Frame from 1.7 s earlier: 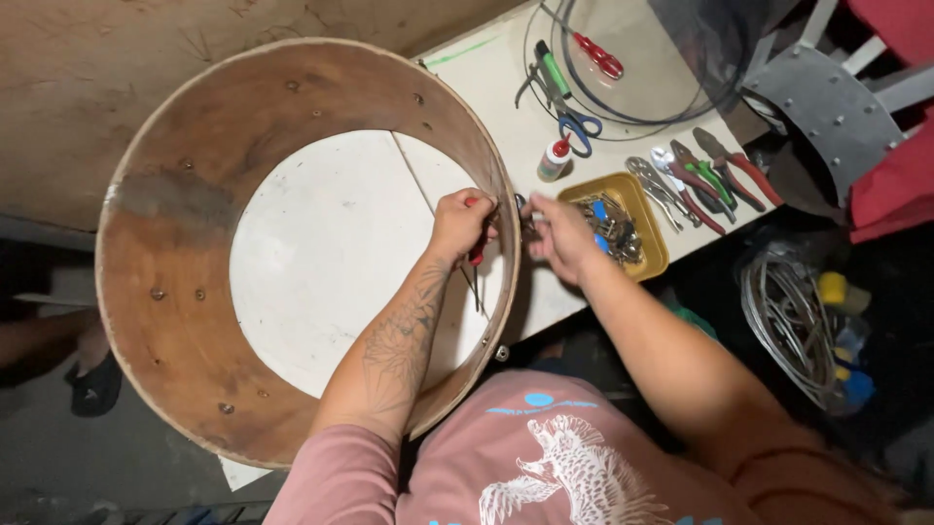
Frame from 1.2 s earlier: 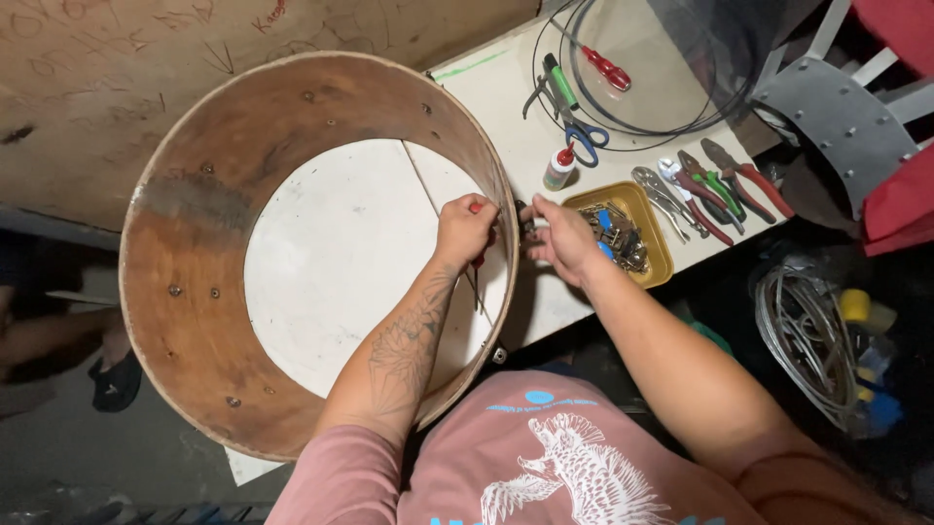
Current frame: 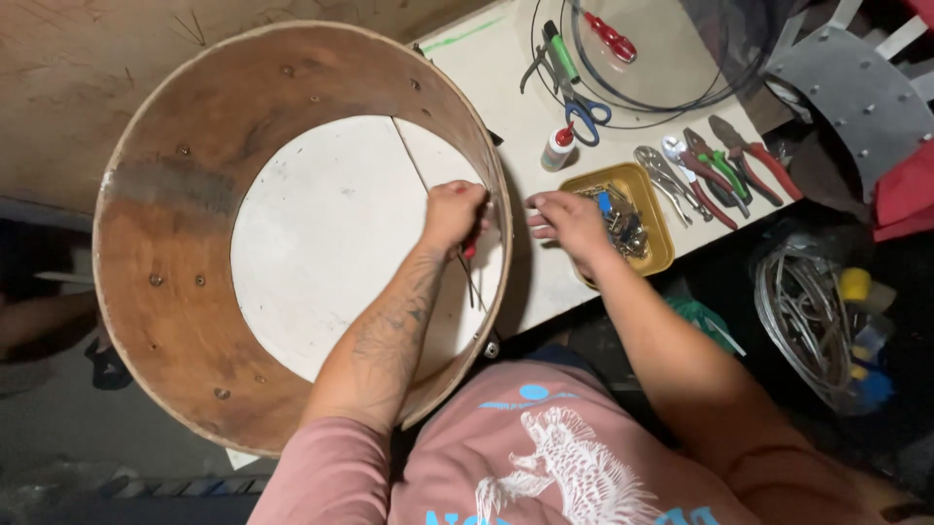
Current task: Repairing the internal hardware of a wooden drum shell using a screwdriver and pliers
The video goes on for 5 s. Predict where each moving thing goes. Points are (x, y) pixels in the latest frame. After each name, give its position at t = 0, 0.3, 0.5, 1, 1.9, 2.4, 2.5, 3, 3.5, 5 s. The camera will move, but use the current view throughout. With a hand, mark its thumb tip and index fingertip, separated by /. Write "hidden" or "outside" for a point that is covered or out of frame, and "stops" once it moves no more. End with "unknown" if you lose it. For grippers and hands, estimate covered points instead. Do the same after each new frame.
red and black screwdriver: (468, 252) (449, 248) (462, 239) (402, 224) outside (149, 424) (152, 409) (184, 415) (310, 454) (420, 182)
chrome drum lug: (495, 139) (495, 139) (495, 139) (495, 139) (583, 203) (626, 234) (626, 229) hidden hidden hidden
left hand: (483, 192)/(487, 195) (458, 191)/(465, 196) (506, 179)/(496, 198) (440, 212)/(437, 205) (236, 500)/(232, 493) (170, 404)/(148, 405) (177, 393)/(154, 392) (203, 411)/(198, 412) (329, 456)/(319, 487) (391, 186)/(391, 185)
right hand: (540, 203)/(532, 202) (538, 188)/(528, 175) (512, 191)/(512, 162) (619, 188)/(630, 169) (511, 156)/(507, 162) (620, 237)/(633, 237) (625, 239)/(646, 229) (484, 313)/(517, 286) (484, 132)/(488, 96) (513, 127)/(520, 122)

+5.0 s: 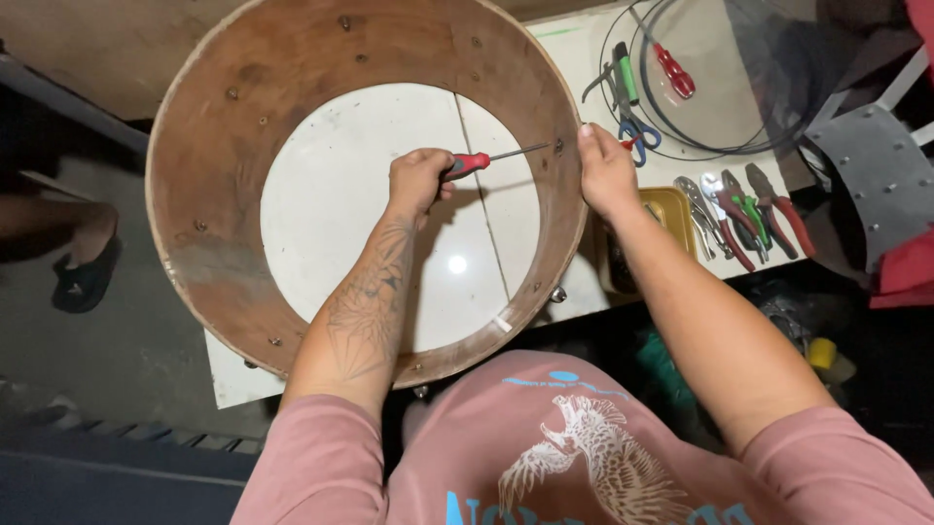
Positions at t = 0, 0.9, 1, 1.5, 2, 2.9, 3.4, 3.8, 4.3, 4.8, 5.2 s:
left hand: (452, 159)/(449, 158) (467, 181)/(456, 155) (466, 179)/(454, 157) (444, 145)/(450, 163) (453, 160)/(458, 170) (454, 163)/(447, 160) (442, 151)/(450, 166) (434, 154)/(452, 171) (440, 145)/(449, 159) (442, 169)/(443, 162) (438, 142)/(443, 157)
right hand: (584, 129)/(586, 128) (583, 127)/(587, 126) (584, 127)/(587, 126) (579, 127)/(583, 124) (577, 126)/(583, 125) (579, 126)/(593, 108) (574, 126)/(578, 119) (577, 125)/(577, 120) (577, 123)/(576, 120) (583, 120)/(585, 118) (589, 123)/(592, 120)

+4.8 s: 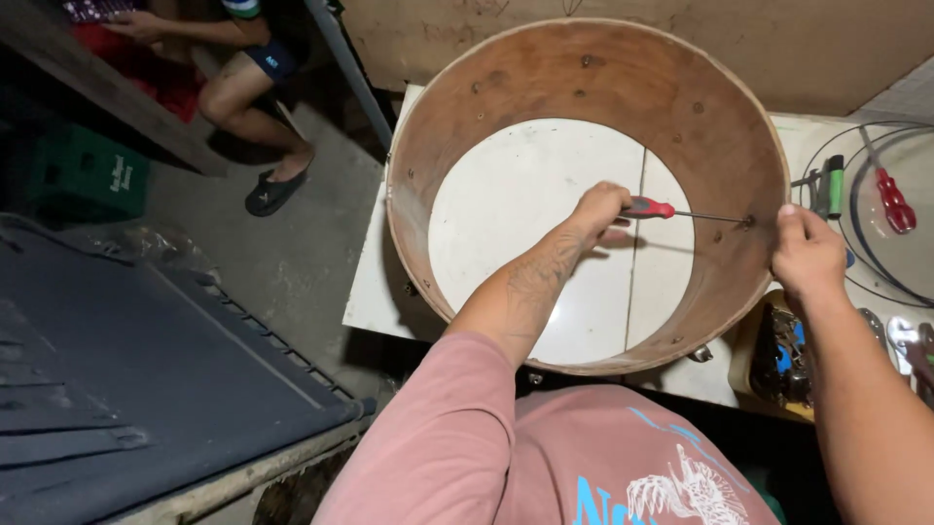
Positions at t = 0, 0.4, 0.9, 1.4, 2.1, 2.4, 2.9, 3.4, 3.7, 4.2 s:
red and black screwdriver: (664, 210) (669, 208) (662, 209) (663, 217) (672, 194) (627, 240) (687, 276) (688, 269) stops
left hand: (629, 203)/(630, 199) (636, 180)/(629, 195) (651, 210)/(629, 206) (623, 193)/(619, 229) (660, 170)/(646, 186) (674, 202)/(676, 202) (740, 224)/(736, 229) (734, 227)/(729, 219) (733, 222)/(725, 212) (730, 229)/(731, 218)

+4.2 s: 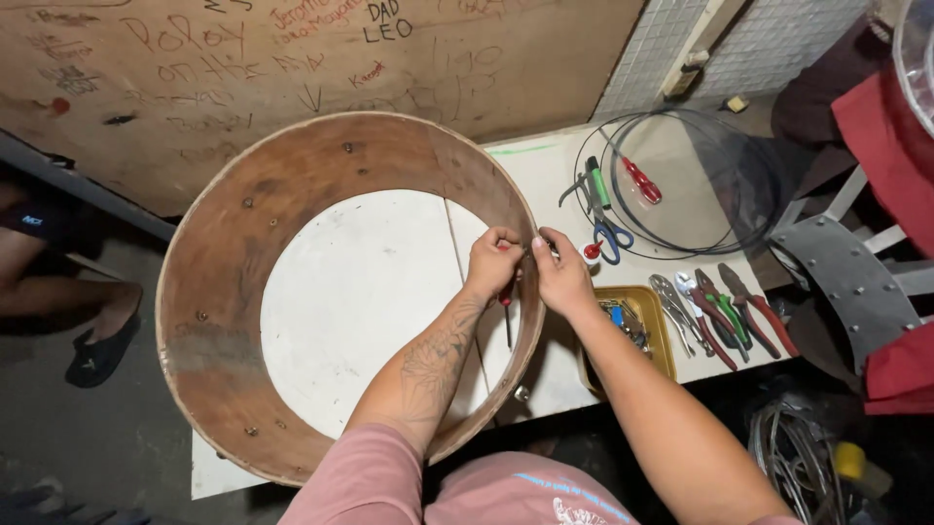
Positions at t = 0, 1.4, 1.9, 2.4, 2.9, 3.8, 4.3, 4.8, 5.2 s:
red and black screwdriver: (505, 298) (505, 305) (489, 321) (489, 320) (495, 308) (503, 307) (507, 306) (485, 326) (477, 296)
left hand: (517, 252)/(517, 242) (519, 253)/(526, 254) (516, 246)/(514, 263) (516, 247)/(519, 254) (511, 244)/(520, 255) (517, 257)/(518, 244) (518, 245)/(516, 241) (512, 256)/(518, 256) (479, 254)/(485, 244)

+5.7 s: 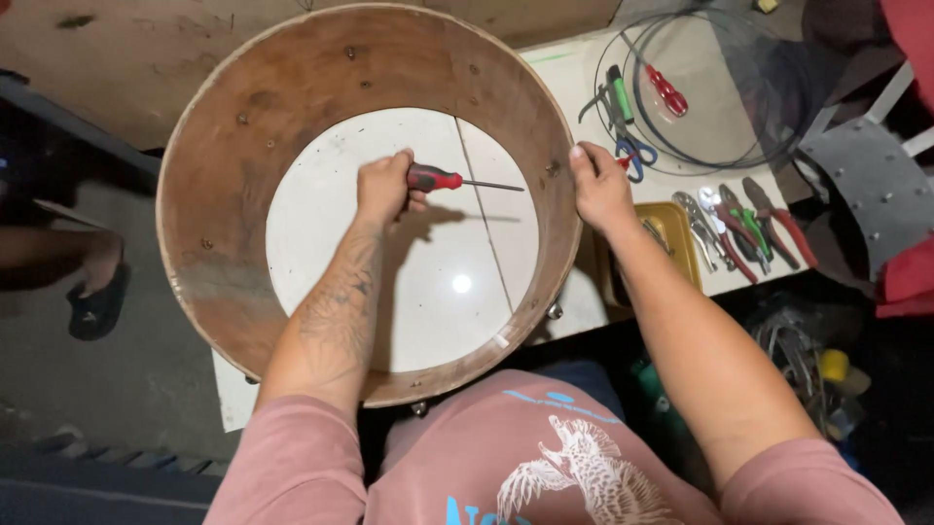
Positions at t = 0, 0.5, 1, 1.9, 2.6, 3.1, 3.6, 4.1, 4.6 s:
red and black screwdriver: (451, 179) (473, 173) (474, 187) (476, 189) (474, 184) (475, 181) (472, 179) (454, 182) (509, 226)
left hand: (409, 154)/(417, 172) (430, 159)/(439, 171) (433, 179)/(447, 189) (446, 183)/(449, 185) (436, 171)/(440, 182) (450, 175)/(454, 179) (426, 160)/(440, 181) (445, 133)/(434, 146) (546, 171)/(543, 164)

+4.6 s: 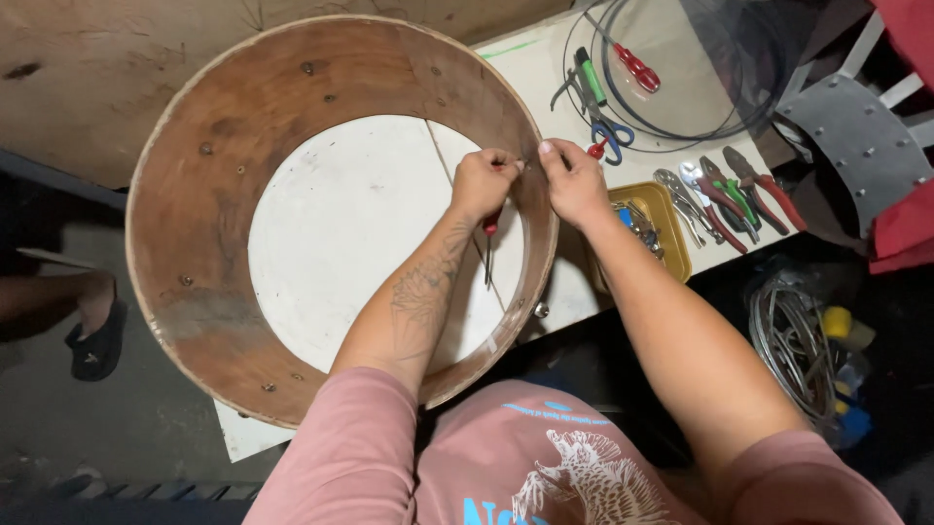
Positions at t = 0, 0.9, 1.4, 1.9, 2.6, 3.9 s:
red and black screwdriver: (490, 226) (494, 228) (493, 227) (501, 230) (465, 244) (304, 386)
small metal screw: (521, 165) (523, 165) (522, 162) (559, 170) (637, 189) hidden
left hand: (520, 166)/(517, 160) (516, 161)/(516, 161) (516, 157)/(518, 168) (516, 163)/(522, 177) (612, 189)/(581, 196) (226, 366)/(235, 311)
right hand: (543, 143)/(543, 142) (542, 144)/(542, 142) (542, 143)/(542, 141) (560, 170)/(556, 165) (679, 244)/(679, 239) (672, 238)/(659, 230)

